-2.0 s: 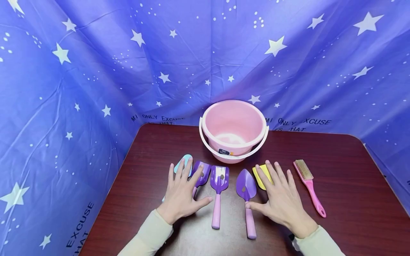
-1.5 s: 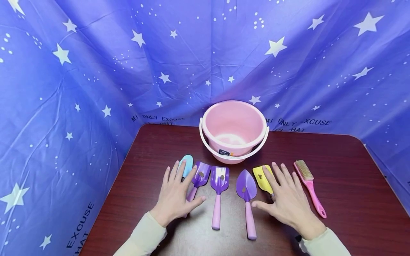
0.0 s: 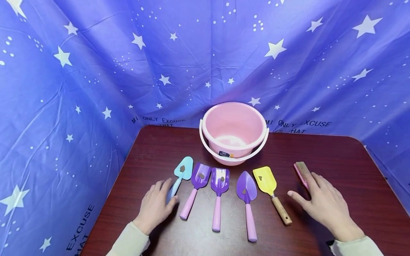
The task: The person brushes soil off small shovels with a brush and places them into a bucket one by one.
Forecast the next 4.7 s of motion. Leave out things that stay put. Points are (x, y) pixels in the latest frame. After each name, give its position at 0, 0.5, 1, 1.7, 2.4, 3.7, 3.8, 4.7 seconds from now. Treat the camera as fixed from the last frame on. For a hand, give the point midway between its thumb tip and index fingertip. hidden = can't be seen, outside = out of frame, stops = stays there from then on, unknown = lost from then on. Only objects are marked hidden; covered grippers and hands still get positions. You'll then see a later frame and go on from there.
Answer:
pink brush: (307, 181) (307, 181) (307, 181) (307, 181) (307, 181) (300, 178) (300, 178) (285, 172)
left hand: (178, 189) (176, 192) (175, 194) stops
right hand: (304, 182) (311, 186) (314, 194) (315, 198) (317, 197) (316, 193) (316, 191) (301, 184)

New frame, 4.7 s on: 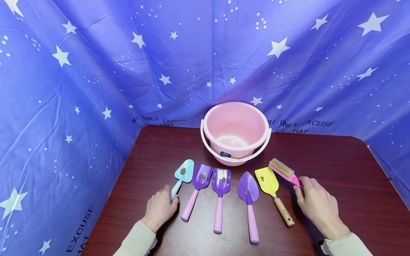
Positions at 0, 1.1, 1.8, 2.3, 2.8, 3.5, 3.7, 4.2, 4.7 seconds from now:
light blue small shovel: (180, 181) (178, 183) (175, 184) (175, 184) (176, 184) (176, 185) (176, 186) (176, 188) (174, 189)
pink brush: (293, 180) (271, 183) (250, 183) (237, 184) (230, 183) (219, 184) (216, 183) (205, 183) (199, 183)
left hand: (177, 197) (174, 197) (171, 197) (171, 198) (173, 198) (173, 198) (172, 199) (172, 202) (169, 205)
right hand: (304, 185) (283, 189) (263, 188) (249, 189) (240, 187) (228, 187) (224, 187) (214, 188) (206, 186)

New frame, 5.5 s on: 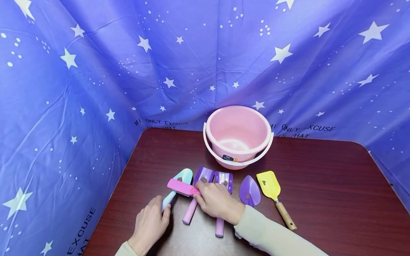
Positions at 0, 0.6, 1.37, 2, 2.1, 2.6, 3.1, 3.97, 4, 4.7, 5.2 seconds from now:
pink brush: (193, 191) (193, 189) (193, 188) (192, 188) (192, 188) (194, 187) (195, 185) (197, 183) (197, 183) (190, 189) (191, 191)
left hand: (171, 206) (168, 208) (168, 210) (167, 212) stops
right hand: (201, 194) (201, 193) (201, 191) (201, 191) (201, 191) (202, 190) (204, 188) (205, 186) (205, 186) (199, 193) (200, 194)

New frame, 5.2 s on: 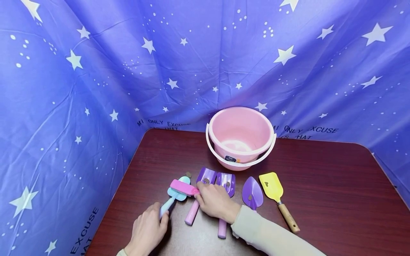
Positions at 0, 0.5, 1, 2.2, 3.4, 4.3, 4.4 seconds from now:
light blue small shovel: (173, 198) (172, 197) (171, 194) (170, 189) (174, 194) stops
pink brush: (194, 191) (200, 182) (203, 178) (192, 198) (203, 181) (194, 196) (195, 195)
left hand: (168, 214) (168, 213) (167, 210) (167, 205) (170, 209) stops
right hand: (202, 195) (208, 187) (212, 183) (202, 202) (211, 185) (203, 200) (204, 199)

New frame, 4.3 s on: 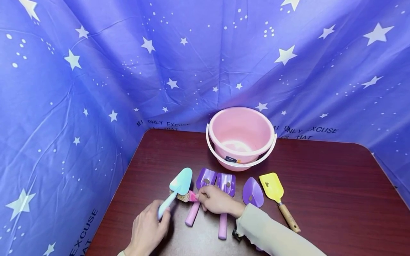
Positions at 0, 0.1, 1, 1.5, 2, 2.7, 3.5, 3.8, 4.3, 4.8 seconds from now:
light blue small shovel: (175, 193) (175, 194) (176, 196) (175, 194) (171, 185) (175, 166) (187, 148) (195, 145) (204, 141) (214, 138)
pink brush: (194, 197) (195, 196) (205, 186) (215, 187) (227, 188) (239, 190) (252, 191) (257, 192) (260, 193) (263, 192)
left hand: (171, 209) (171, 210) (170, 213) (168, 210) (165, 200) (167, 180) (179, 160) (186, 156) (196, 151) (205, 147)
right hand: (203, 201) (204, 200) (215, 191) (225, 193) (238, 194) (250, 197) (263, 198) (267, 199) (270, 199) (274, 199)

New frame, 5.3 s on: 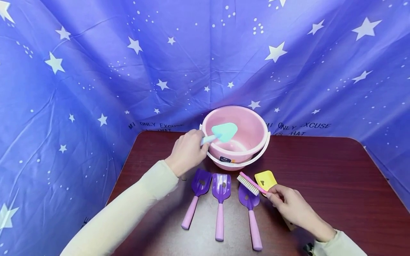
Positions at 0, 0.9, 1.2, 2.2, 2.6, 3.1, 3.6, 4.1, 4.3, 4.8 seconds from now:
light blue small shovel: (215, 137) (228, 134) (228, 136) (236, 146) (237, 147) (233, 147) stops
left hand: (210, 143) (226, 139) (229, 139) (236, 143) (237, 145) (237, 142) (235, 134) (233, 133) (230, 136) (221, 154)
right hand: (274, 197) (278, 197) stops

